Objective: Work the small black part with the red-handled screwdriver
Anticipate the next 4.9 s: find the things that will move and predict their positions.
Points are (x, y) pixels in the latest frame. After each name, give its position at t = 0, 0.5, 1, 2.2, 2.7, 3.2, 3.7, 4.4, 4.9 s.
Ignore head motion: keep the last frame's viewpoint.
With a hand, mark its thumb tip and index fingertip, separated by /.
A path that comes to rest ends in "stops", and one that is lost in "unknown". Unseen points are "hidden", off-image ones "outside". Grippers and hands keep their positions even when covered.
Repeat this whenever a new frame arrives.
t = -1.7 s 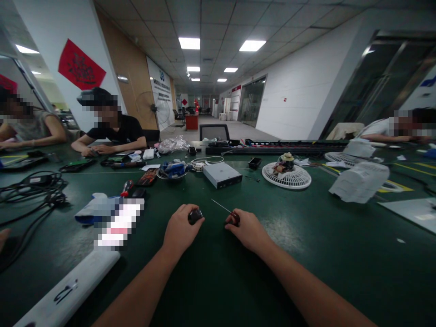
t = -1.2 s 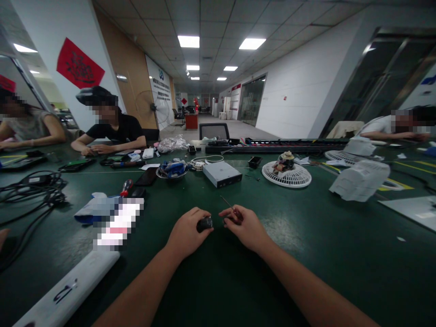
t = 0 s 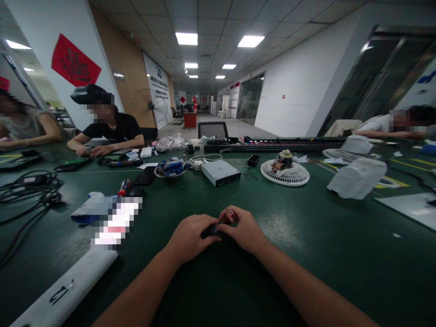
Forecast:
small black cylindrical device body: (210, 231) (205, 222) (196, 216) (199, 222) stops
red-handled screwdriver: (230, 213) (228, 206) (226, 214) (228, 217) (227, 221) (229, 213) (227, 204) (222, 205) (226, 206)
small round metal-rimmed cap: (217, 229) (213, 221) (202, 215) (206, 220) (208, 221) hidden hidden hidden hidden
left hand: (217, 239)/(219, 225) (212, 228)/(212, 215) (202, 220)/(201, 211) (207, 227)/(207, 215) (206, 228)/(208, 216) (203, 222)/(203, 210) (204, 222)/(203, 211) (204, 222)/(204, 212) (206, 225)/(207, 213)
right hand: (219, 226)/(222, 223) (227, 209)/(227, 220) (226, 216)/(221, 214) (226, 214)/(225, 219) (224, 216)/(224, 222) (229, 211)/(231, 216) (227, 217)/(223, 208) (223, 214)/(224, 211) (226, 214)/(225, 208)

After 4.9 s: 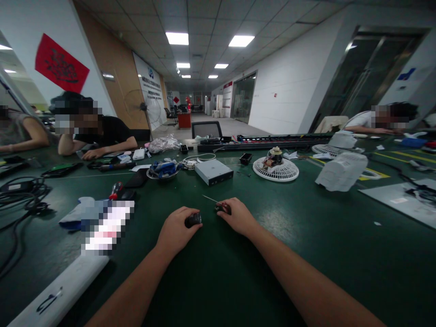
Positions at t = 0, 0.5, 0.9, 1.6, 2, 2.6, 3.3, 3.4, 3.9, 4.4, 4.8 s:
small black cylindrical device body: (193, 220) (196, 222) (197, 221) (198, 221) (197, 221) (197, 221) (196, 220) (197, 220) (201, 223) (201, 218) (187, 211)
red-handled screwdriver: (219, 204) (214, 210) (223, 205) (222, 208) (228, 197) (238, 195) (229, 203) (229, 203) (221, 214) (217, 209) (221, 203)
small round metal-rimmed cap: hidden (213, 213) (217, 214) (224, 216) (229, 217) (229, 217) (220, 219) (219, 218) (209, 221) (206, 216) (192, 208)
left hand: (200, 224)/(200, 213) (203, 227)/(204, 213) (203, 227)/(202, 211) (203, 227)/(202, 211) (203, 227)/(202, 211) (203, 227)/(202, 211) (200, 224)/(201, 214) (200, 224)/(202, 214) (205, 227)/(207, 215) (203, 223)/(205, 213) (192, 214)/(190, 205)
right hand: (219, 213)/(218, 207) (214, 218)/(208, 208) (215, 211)/(224, 214) (222, 219)/(219, 214) (224, 200)/(234, 213) (232, 201)/(238, 207) (221, 216)/(228, 216) (219, 216)/(223, 215) (212, 218)/(213, 218) (213, 214)/(217, 223) (224, 206)/(218, 203)

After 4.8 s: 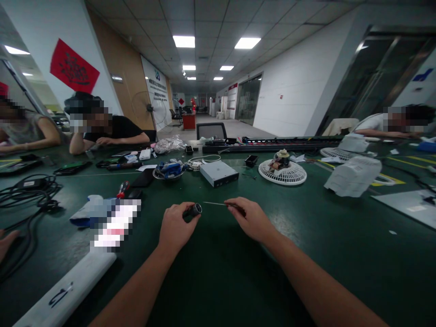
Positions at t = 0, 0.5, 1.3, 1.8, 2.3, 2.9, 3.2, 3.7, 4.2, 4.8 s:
small black cylindrical device body: (193, 212) (195, 215) (197, 218) (198, 218) (198, 219) (197, 220) (198, 219) (191, 213) (195, 220) (204, 227)
red-handled screwdriver: (227, 205) (225, 213) (226, 210) (227, 214) (226, 216) (225, 217) (225, 218) (220, 208) (218, 217) (227, 215)
small round metal-rimmed cap: (198, 209) (201, 212) (205, 216) (205, 216) (205, 217) (205, 218) (210, 222) (210, 222) (216, 223) (217, 216)
left hand: (197, 215)/(195, 206) (199, 218)/(200, 209) (201, 221)/(204, 210) (201, 221)/(203, 210) (201, 221)/(204, 211) (200, 221)/(203, 214) (198, 221)/(204, 214) (194, 215)/(195, 208) (198, 221)/(201, 214) (207, 231)/(212, 223)
right hand: (230, 208)/(223, 205) (227, 214)/(220, 211) (228, 212)/(223, 211) (227, 213)/(222, 214) (225, 215)/(220, 216) (224, 215)/(220, 218) (223, 216)/(222, 219) (219, 222)/(216, 210) (216, 231)/(217, 225) (216, 219)/(227, 224)

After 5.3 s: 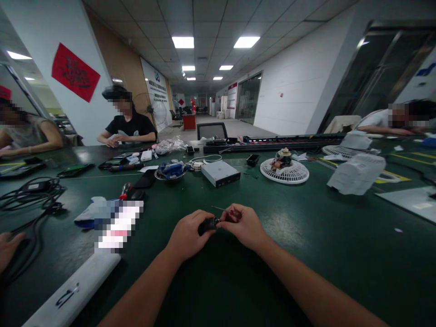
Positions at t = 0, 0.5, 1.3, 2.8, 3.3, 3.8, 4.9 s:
small black cylindrical device body: (207, 226) (209, 228) (209, 231) (199, 216) (188, 209) (199, 217) (210, 229)
left hand: (212, 231)/(216, 220) (211, 232)/(218, 222) (215, 234)/(221, 225) (203, 221)/(205, 211) (194, 209)/(191, 201) (204, 221)/(204, 210) (213, 235)/(219, 225)
right hand: (218, 225)/(222, 220) (218, 226)/(225, 223) (218, 227)/(229, 227) (228, 216)/(225, 219) (216, 225)/(221, 223) (219, 217)/(224, 223) (219, 228)/(229, 223)

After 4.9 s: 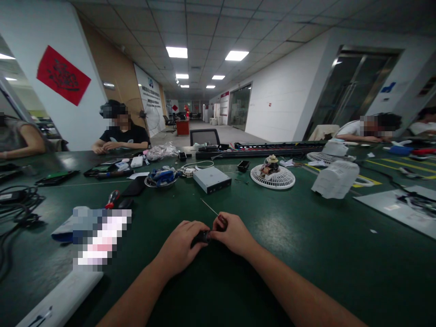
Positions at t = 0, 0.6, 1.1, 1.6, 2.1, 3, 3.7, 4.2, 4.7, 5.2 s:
small black cylindrical device body: (201, 237) (187, 225) (189, 227) (190, 227) (191, 227) (193, 230) (192, 228) (194, 229) (183, 221) (199, 233)
red-handled screwdriver: (218, 216) (218, 214) (215, 221) (217, 221) (218, 218) (221, 225) (220, 220) (222, 221) (222, 213) (223, 217)
small round metal-rimmed cap: (207, 236) (192, 222) (194, 226) (196, 226) (197, 225) (199, 228) (198, 226) (215, 230) (212, 230) (208, 230)
left hand: (203, 244)/(210, 233) (191, 228)/(192, 219) (191, 231)/(193, 223) (193, 231)/(196, 223) (193, 231)/(196, 223) (196, 234)/(199, 224) (195, 233)/(197, 223) (196, 235)/(199, 225) (188, 223)/(186, 213) (203, 237)/(207, 225)
right hand: (210, 236)/(220, 231) (219, 215)/(216, 224) (216, 222)/(208, 219) (217, 220)/(212, 222) (219, 217)/(216, 222) (219, 217)/(221, 230) (218, 215)/(221, 226) (219, 216)/(223, 226) (218, 224)/(222, 223) (211, 229)/(217, 225)

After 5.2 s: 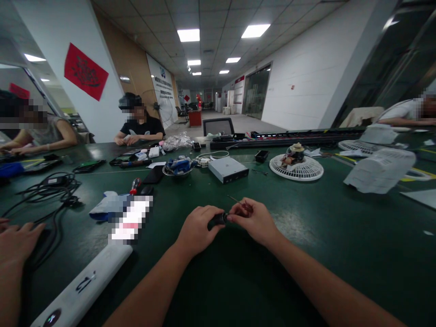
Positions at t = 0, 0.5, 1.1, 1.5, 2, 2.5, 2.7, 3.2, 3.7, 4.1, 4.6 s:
small black cylindrical device body: (217, 221) (219, 228) (201, 208) (207, 214) (208, 214) (208, 215) (207, 213) (206, 214) (209, 215) (217, 221) (218, 224)
red-handled screwdriver: (242, 206) (236, 207) (235, 205) (236, 212) (238, 211) (238, 210) (238, 211) (225, 215) (238, 204) stops
small round metal-rimmed cap: (226, 218) (227, 226) (207, 208) (213, 213) (215, 213) (224, 220) (224, 220) (224, 219) (228, 214) (226, 218) (226, 221)
left hand: (221, 224)/(224, 213) (223, 231)/(232, 223) (207, 213)/(207, 203) (211, 217)/(214, 208) (212, 218)/(215, 209) (212, 219)/(216, 210) (210, 216)/(213, 208) (209, 217)/(211, 206) (211, 219)/(214, 207) (222, 226)/(226, 212) (223, 229)/(228, 215)
right hand: (228, 218)/(235, 214) (226, 225)/(231, 218) (238, 207)/(231, 204) (237, 210)/(230, 210) (237, 210)/(231, 211) (236, 209)/(233, 214) (236, 209)/(239, 218) (227, 224)/(230, 225) (228, 216)/(232, 213) (228, 216)/(235, 213) (228, 219)/(236, 216)

